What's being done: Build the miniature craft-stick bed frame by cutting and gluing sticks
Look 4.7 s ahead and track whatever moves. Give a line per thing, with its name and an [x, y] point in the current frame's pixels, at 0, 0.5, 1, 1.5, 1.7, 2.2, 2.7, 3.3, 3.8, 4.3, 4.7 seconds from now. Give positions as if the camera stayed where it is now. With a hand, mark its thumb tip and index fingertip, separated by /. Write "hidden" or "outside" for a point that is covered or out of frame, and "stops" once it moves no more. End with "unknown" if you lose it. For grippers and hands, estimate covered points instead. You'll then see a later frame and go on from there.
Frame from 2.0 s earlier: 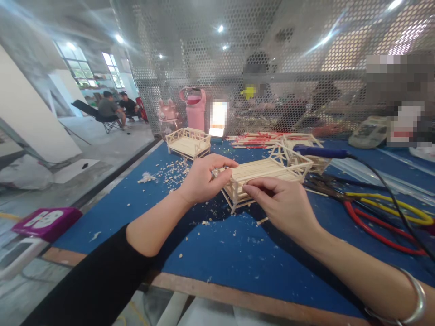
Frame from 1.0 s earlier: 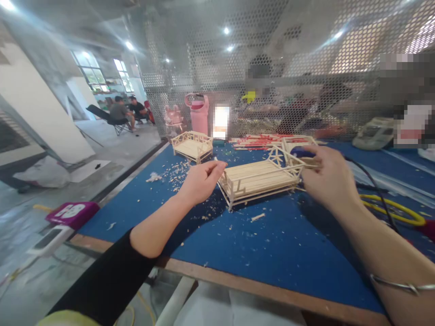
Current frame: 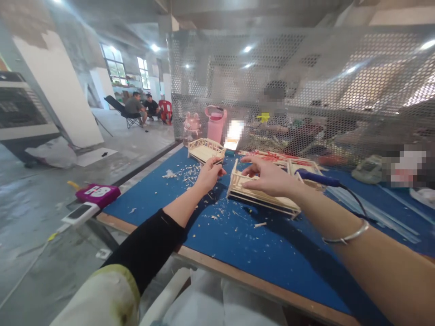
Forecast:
left hand: [222, 166]/[223, 159] [223, 168]/[222, 158] [223, 167]/[224, 159] [233, 184]/[237, 164] [233, 182]/[238, 168] [234, 181]/[238, 170] [234, 179]/[239, 172] [229, 179]/[239, 170] [238, 180]/[243, 173] [226, 177]/[243, 173] [227, 175]/[241, 171]
right hand: [246, 185]/[240, 163] [241, 180]/[234, 162] [257, 166]/[257, 143] [310, 181]/[306, 184] [305, 181]/[298, 181] stops

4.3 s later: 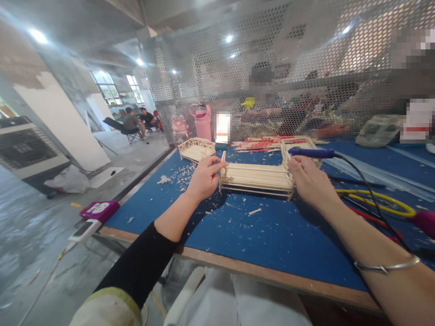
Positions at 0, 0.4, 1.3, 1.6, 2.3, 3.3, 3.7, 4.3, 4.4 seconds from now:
long craft-stick bed frame: [257, 177] [256, 178] [254, 178] [250, 177] [249, 176] [250, 177] [246, 177] stops
left hand: [213, 173]/[229, 166] [214, 171]/[228, 165] [211, 160]/[219, 172] [211, 162]/[214, 169] [207, 162]/[213, 169] [217, 173]/[217, 174] [211, 174]/[213, 173] [205, 168]/[207, 168] [207, 172]/[209, 171]

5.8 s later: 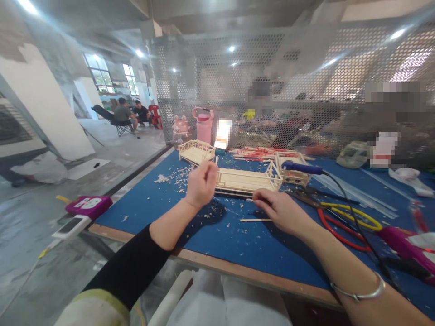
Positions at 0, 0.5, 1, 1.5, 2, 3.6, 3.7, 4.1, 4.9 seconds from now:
scissors with red and yellow handles: [328, 211] [328, 211] [328, 211] [324, 208] [322, 210] hidden [306, 237] [287, 229] [288, 224]
long thin wooden stick: [257, 220] [257, 220] [257, 220] [257, 220] [257, 220] [244, 218] [248, 235] [252, 227] [255, 232]
short wooden stick piece: [251, 213] [253, 209] [247, 211] [241, 213] [239, 213] hidden [241, 212] stops
left hand: [218, 169]/[218, 174] [254, 210]/[244, 220] [244, 210]/[235, 221] [248, 198]/[231, 212] [243, 202]/[243, 202] [246, 212]/[250, 219] [250, 221]/[254, 225] [254, 217]/[262, 224] [262, 219]/[266, 223]
right hand: [255, 201]/[254, 208] [257, 207]/[256, 211] [262, 207]/[260, 212] [343, 215]/[329, 211] [331, 218]/[315, 197] unknown

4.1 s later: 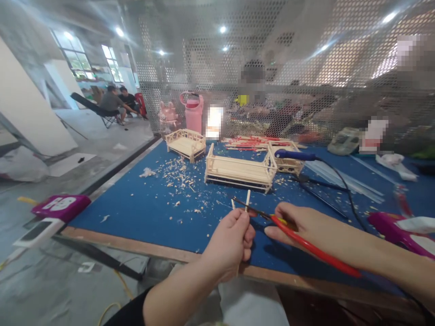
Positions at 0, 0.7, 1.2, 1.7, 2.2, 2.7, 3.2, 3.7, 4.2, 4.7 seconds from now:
scissors with red and yellow handles: [280, 222] [276, 218] [264, 218] [268, 227] [290, 232] [312, 209] [318, 214] stops
blue-handled cutting pliers: [313, 190] [313, 190] [313, 190] [313, 190] [313, 190] [313, 190] [313, 184] [317, 188] [309, 206] [299, 187]
long thin wooden stick: [244, 222] [248, 227] [242, 239] [244, 237] [248, 226] [231, 218] [226, 217] [229, 204] [241, 200] [233, 208]
left hand: [247, 211]/[254, 218] [255, 213]/[259, 216] [241, 218]/[250, 220] [242, 220]/[251, 220] [252, 217]/[259, 225] [240, 199]/[241, 209] [238, 199]/[237, 208] [238, 196]/[240, 208] [253, 198]/[256, 214] [239, 203]/[242, 216]
right hand: [265, 230]/[281, 230] [279, 232]/[286, 233] [280, 232]/[282, 231] [278, 224]/[278, 229] [291, 233]/[294, 239] [313, 204]/[321, 214] [321, 191]/[313, 194] [333, 197]/[333, 209] [282, 240]/[279, 211] [300, 235]/[265, 194]

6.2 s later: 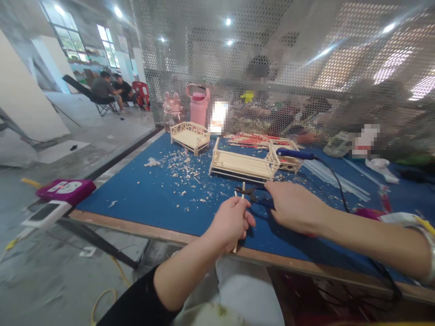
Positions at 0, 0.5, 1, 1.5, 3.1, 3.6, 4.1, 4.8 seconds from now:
blue-handled cutting pliers: [264, 198] [275, 215] [274, 202] [287, 173] hidden hidden [275, 198] [260, 188]
long thin wooden stick: [241, 213] [221, 203] [233, 177] [234, 182] [226, 194] [221, 183] [236, 192] [240, 187]
short wooden stick piece: [236, 194] [236, 194] [236, 194] [236, 194] [221, 201] [215, 195] [210, 190] [210, 190]
left hand: [243, 199]/[249, 205] [230, 188]/[232, 195] [243, 189]/[247, 180] [244, 189]/[242, 195] [219, 190]/[222, 196] [222, 187]/[219, 187] [235, 193]/[241, 201] [244, 187]/[247, 199]
right hand: [272, 206]/[267, 202] [291, 225]/[266, 229] [302, 217]/[255, 226] [319, 213]/[268, 210] unknown

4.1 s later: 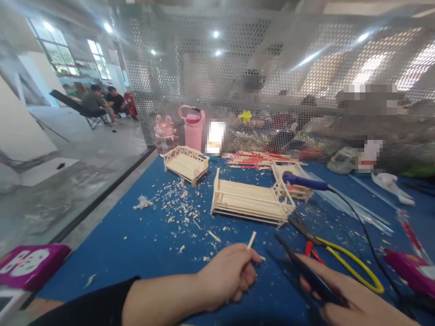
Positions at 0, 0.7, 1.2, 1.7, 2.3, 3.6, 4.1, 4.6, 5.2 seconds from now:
blue-handled cutting pliers: [306, 270] [290, 264] [286, 261] [281, 256] [275, 251] hidden [353, 253] [372, 267] [294, 223]
long thin wooden stick: [249, 244] [255, 241] [262, 247] [263, 247] [253, 248] [255, 257] [231, 224] [243, 219] [247, 216]
left hand: [248, 246]/[257, 258] [261, 244]/[265, 257] [265, 251]/[273, 261] [268, 252]/[275, 263] [259, 248]/[268, 261] [254, 260]/[249, 267] [234, 225]/[235, 228] [246, 231]/[253, 220] [258, 221]/[255, 222]
right hand: [321, 307]/[279, 255] [313, 302]/[267, 254] [312, 298]/[262, 252] unknown

